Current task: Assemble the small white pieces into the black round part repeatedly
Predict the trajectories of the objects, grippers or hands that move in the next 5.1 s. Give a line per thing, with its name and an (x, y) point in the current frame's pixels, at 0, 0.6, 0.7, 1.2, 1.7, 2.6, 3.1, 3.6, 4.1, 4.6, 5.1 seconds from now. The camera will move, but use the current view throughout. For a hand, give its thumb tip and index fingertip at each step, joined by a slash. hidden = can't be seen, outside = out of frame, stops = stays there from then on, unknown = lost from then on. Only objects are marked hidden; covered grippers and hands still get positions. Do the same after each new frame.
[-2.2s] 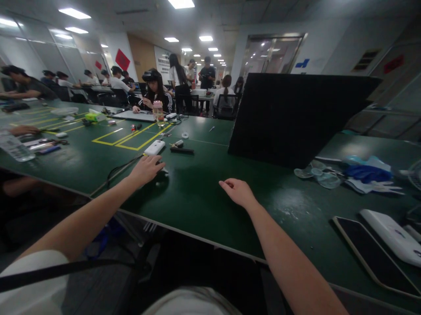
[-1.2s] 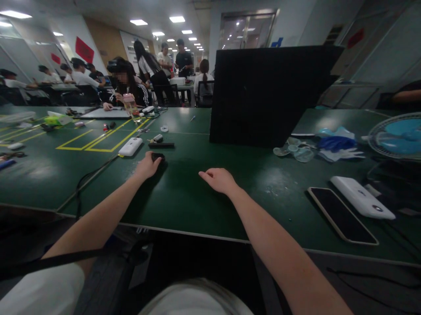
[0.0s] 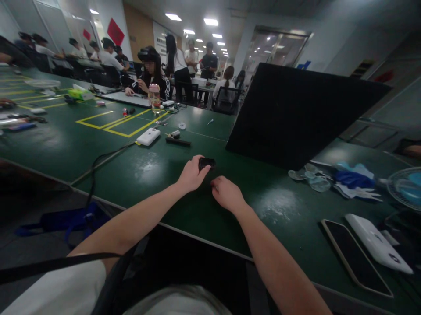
black round part: (207, 163) (210, 172) (211, 173) (210, 181) (208, 180) stops
small white pointed piece: hidden hidden hidden hidden hidden hidden hidden hidden (216, 181) (222, 187) (225, 178)
left hand: (207, 165)/(203, 158) (212, 175)/(209, 167) (212, 176)/(210, 168) (215, 188)/(215, 178) (211, 187)/(213, 175) (213, 187)/(214, 176) (213, 187)/(215, 176) (213, 188)/(215, 176) (210, 183)/(210, 173) stops
right hand: (213, 187)/(210, 185) (220, 181)/(218, 179) (222, 177)/(220, 175) (218, 178)/(215, 178) (213, 185)/(208, 185) (215, 185)/(208, 184) (214, 184)/(208, 183) (216, 183)/(210, 182) (215, 185)/(213, 180) (220, 191)/(220, 188) (223, 183)/(223, 176)

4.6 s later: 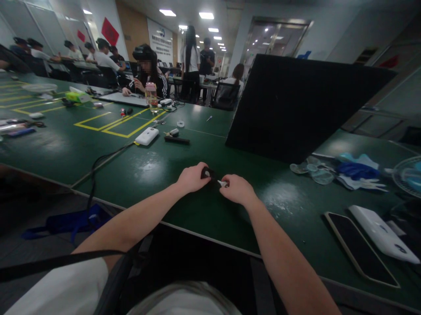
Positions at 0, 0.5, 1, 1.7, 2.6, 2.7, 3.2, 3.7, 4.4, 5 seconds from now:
black round part: (207, 173) (208, 175) (210, 177) (209, 175) (209, 174) (209, 174) (209, 175) (209, 173) (206, 170) (179, 155)
small white pointed piece: (223, 184) (226, 175) (223, 176) (219, 175) (216, 177) (217, 177) (217, 177) (219, 176) (216, 173) (174, 158)
left hand: (209, 177)/(207, 168) (211, 180)/(209, 170) (212, 185)/(212, 173) (213, 183)/(213, 173) (213, 181)/(212, 171) (213, 181)/(213, 172) (213, 180)/(213, 171) (213, 180)/(213, 170) (210, 176)/(210, 167) (171, 159)/(171, 150)
right hand: (221, 188)/(221, 184) (223, 179)/(223, 173) (220, 182)/(219, 175) (216, 178)/(216, 174) (217, 175)/(218, 179) (217, 175)/(219, 180) (217, 177)/(216, 178) (218, 178)/(216, 176) (215, 180)/(216, 166) (214, 182)/(215, 169)

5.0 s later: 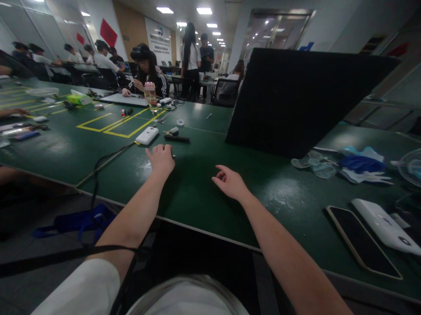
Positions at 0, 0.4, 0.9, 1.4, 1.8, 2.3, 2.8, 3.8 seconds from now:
black round part: (178, 153) (163, 145) (191, 147) (228, 166) (234, 169) (200, 156) (204, 165) (208, 167)
small white pointed piece: (174, 157) (174, 154) (199, 149) (231, 160) (230, 158) (226, 155) (228, 171) (224, 180)
left hand: (170, 157)/(171, 149) (167, 148)/(161, 139) (193, 146)/(188, 141) (230, 170)/(227, 161) (239, 174)/(234, 165) (203, 154)/(198, 151) (208, 170)/(206, 160) (212, 174)/(211, 163)
right hand: (214, 179)/(214, 166) (214, 179)/(214, 167) (215, 174)/(215, 171) (242, 157)/(234, 166) (247, 159)/(243, 159) (226, 163)/(223, 160) (222, 176)/(222, 169) (219, 183)/(220, 180)

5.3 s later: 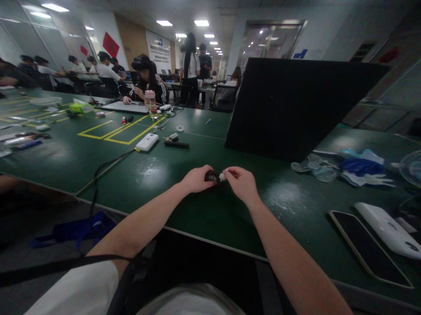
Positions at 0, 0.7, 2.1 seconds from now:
right hand: (224, 171)/(223, 172) (221, 177)/(219, 177) (228, 167)/(229, 185)

